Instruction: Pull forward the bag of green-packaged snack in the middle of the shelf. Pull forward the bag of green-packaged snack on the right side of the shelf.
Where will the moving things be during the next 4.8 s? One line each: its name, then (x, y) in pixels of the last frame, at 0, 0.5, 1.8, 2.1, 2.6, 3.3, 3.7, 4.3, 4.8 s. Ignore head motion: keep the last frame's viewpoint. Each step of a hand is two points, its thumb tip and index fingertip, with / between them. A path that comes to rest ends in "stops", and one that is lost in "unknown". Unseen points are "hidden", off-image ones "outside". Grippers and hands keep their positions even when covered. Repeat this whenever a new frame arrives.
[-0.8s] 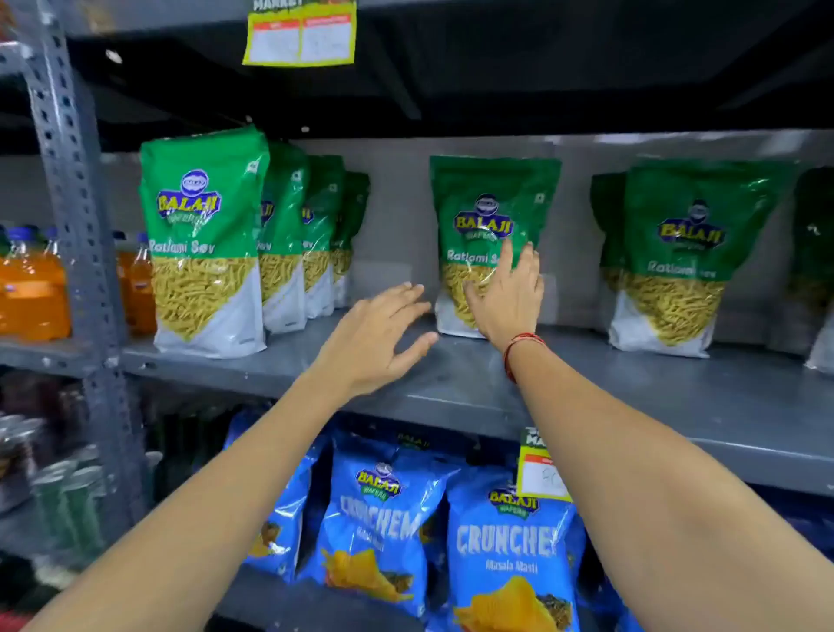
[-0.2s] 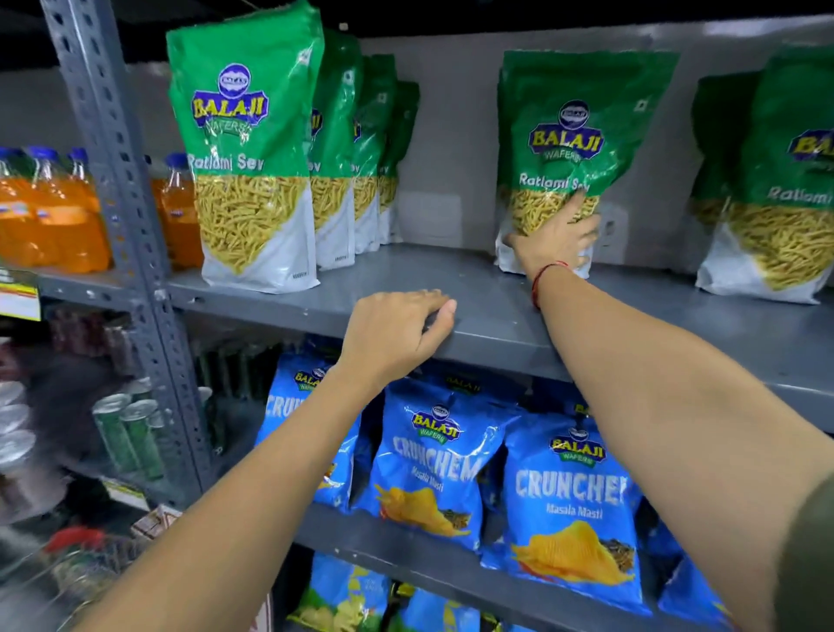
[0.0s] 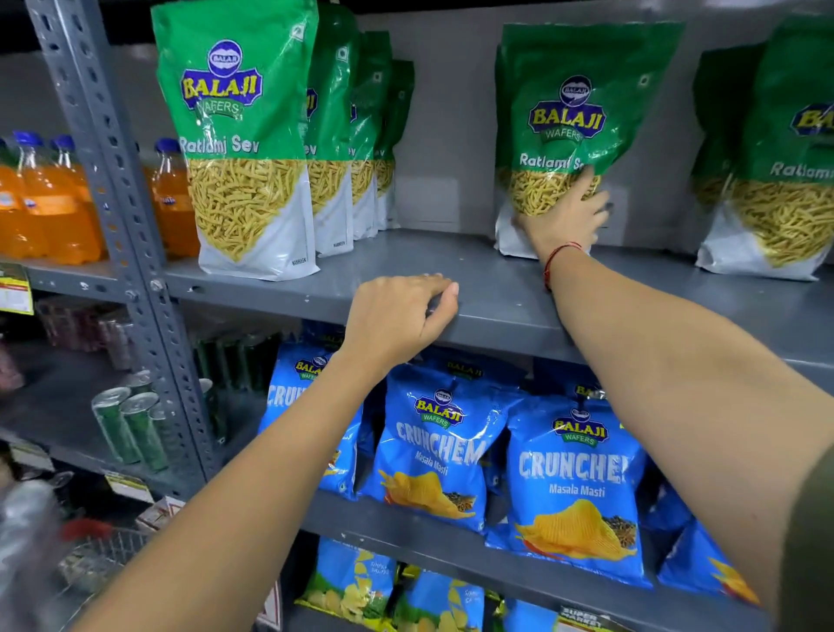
green Balaji Ratlami Sev bag: (573, 137) (568, 139) (567, 121) (568, 121) (555, 127) stops
green Balaji Ratlami Sev bag: (786, 154) (786, 154) (786, 154) (786, 154) (786, 154) (793, 151) (784, 144) (810, 143) outside
left hand: (450, 283)/(436, 303) (448, 283)/(436, 303) (487, 319)/(445, 288) (487, 317)/(447, 282) (579, 327)/(548, 313) outside/(765, 355) outside/(773, 352) outside/(772, 345) outside/(778, 345)
right hand: (513, 209)/(592, 170) (505, 214)/(584, 169) (485, 248)/(605, 166) (482, 244)/(607, 165) (754, 170)/outside (773, 238)/outside (746, 237)/outside (791, 247)/outside outside

